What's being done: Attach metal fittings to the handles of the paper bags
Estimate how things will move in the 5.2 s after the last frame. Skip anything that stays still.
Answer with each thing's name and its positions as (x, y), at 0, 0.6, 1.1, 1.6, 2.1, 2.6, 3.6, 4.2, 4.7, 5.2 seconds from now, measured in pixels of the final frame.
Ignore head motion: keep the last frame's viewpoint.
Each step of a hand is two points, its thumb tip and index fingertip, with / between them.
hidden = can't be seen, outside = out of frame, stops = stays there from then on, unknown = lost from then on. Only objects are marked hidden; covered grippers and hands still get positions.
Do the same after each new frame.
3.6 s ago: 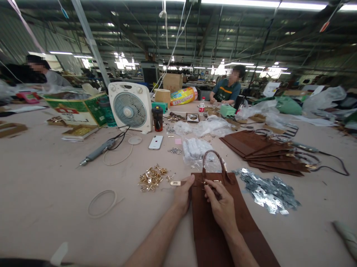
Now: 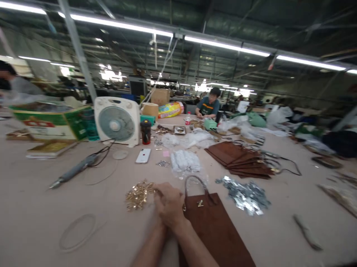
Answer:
brown bag panel with handle: (215, 231) (215, 231) (217, 247) (213, 243) (210, 242) stops
gold metal strap fitting: (155, 191) (227, 200) (222, 202) (221, 202) (222, 199) (223, 197) (218, 201) (219, 201) (216, 199) (217, 199)
left hand: (187, 192)/(188, 192) (173, 186)/(166, 177) (210, 195)/(214, 197) (213, 196)/(216, 199) (231, 184)/(228, 190) (218, 192)/(218, 189) (221, 212)/(207, 195) (220, 210)/(206, 195) (220, 209)/(207, 196) (213, 200)/(208, 196)
right hand: (159, 195)/(152, 189) (230, 200)/(225, 196) (225, 204)/(218, 198) (225, 204)/(220, 205) (219, 207)/(213, 203) (226, 201)/(221, 195) (221, 205)/(219, 202) (221, 204)/(220, 201) (219, 203)/(217, 199) (221, 202)/(218, 197)

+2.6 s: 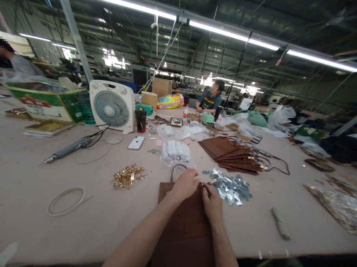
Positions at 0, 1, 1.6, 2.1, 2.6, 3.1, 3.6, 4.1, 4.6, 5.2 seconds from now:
brown bag panel with handle: (184, 224) (182, 223) (182, 223) (182, 223) (182, 223) (183, 217) (183, 220) (185, 218) (184, 216) (187, 215)
gold metal strap fitting: (203, 185) (197, 188) (198, 188) (196, 187) (197, 186) (198, 187) (198, 188) (200, 187) (203, 187) (207, 192)
left hand: (197, 180)/(199, 177) (198, 197)/(189, 183) (198, 196)/(188, 182) (198, 195)/(188, 183) (193, 187)/(189, 182) (188, 179)/(191, 183) (174, 182)/(169, 174) (173, 190)/(171, 173) (159, 176)/(161, 172) (174, 192)/(181, 195)
right hand: (205, 188)/(202, 183) (199, 192)/(198, 189) (199, 191)/(200, 188) (198, 190)/(198, 187) (199, 189)/(198, 184) (199, 189)/(202, 182) (199, 187)/(202, 181) (201, 188)/(205, 182) (205, 191)/(210, 183) (209, 198)/(216, 187)

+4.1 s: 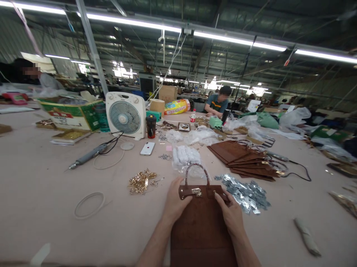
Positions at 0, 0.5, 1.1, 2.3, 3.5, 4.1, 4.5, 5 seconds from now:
brown bag panel with handle: (201, 225) (201, 223) (205, 222) hidden (190, 228) (189, 227) stops
gold metal strap fitting: (215, 193) (218, 194) (223, 198) hidden hidden hidden hidden hidden
left hand: (188, 195)/(184, 179) (173, 182)/(175, 178) (190, 198)/(197, 201) unknown
right hand: (217, 194)/(219, 188) (221, 198)/(224, 189) (225, 205)/(231, 194) unknown

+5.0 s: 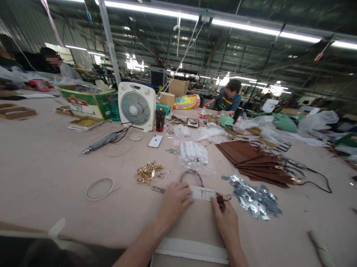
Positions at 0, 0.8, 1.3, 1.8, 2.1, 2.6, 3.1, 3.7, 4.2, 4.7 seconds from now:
left hand: (194, 202)/(193, 195) (191, 196)/(192, 193) (190, 196)/(192, 194) (191, 198)/(194, 193) (190, 196)/(193, 194) (187, 195)/(190, 194) (191, 193)/(191, 191) (191, 194)/(191, 192) (195, 199)/(197, 193) (211, 198)/(209, 195)
right hand: (214, 197)/(215, 194) (198, 199)/(193, 193) (196, 198)/(195, 189) (197, 197)/(194, 190) (197, 197)/(194, 190) (194, 194)/(190, 194) (197, 196)/(193, 191) (248, 199)/(246, 199) (244, 200)/(244, 201) (245, 200)/(244, 201)

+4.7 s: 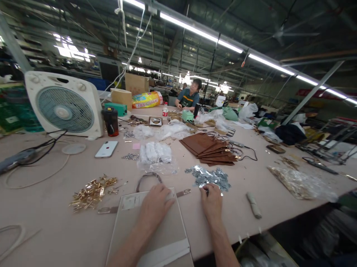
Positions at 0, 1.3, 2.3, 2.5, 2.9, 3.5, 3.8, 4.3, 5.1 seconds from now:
silver metal backing plate: (206, 191) (175, 191) (170, 197) stops
left hand: (172, 199)/(170, 195) (171, 197)/(169, 199) (174, 203)/(171, 195) (174, 202)/(170, 195) (171, 203)/(170, 194) (171, 200)/(170, 191) (171, 201)/(169, 191) (171, 202)/(170, 192) (155, 209)/(153, 195)
right hand: (203, 188)/(203, 189) (177, 187)/(175, 185) (171, 194)/(170, 196) (170, 194)/(170, 196) (169, 194)/(168, 193) (195, 189)/(194, 185) (202, 188)/(201, 184) (203, 181)/(201, 176) (198, 181)/(199, 180)

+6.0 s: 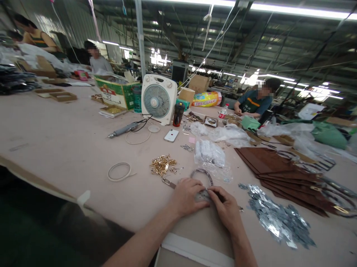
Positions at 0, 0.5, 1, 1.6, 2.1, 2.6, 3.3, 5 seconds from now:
left hand: (209, 206)/(206, 190) (208, 201)/(207, 190) (203, 200)/(206, 190) (198, 193)/(205, 190) (201, 189)/(206, 188) (200, 189)/(205, 187) (200, 189)/(204, 186) (185, 196)/(185, 191)
right hand: (209, 191)/(207, 191) (205, 193)/(204, 196) (204, 192)/(203, 194) (207, 194)/(201, 192) (244, 191)/(241, 185) (264, 207)/(258, 200) (270, 204)/(268, 200) (240, 188)/(243, 181)

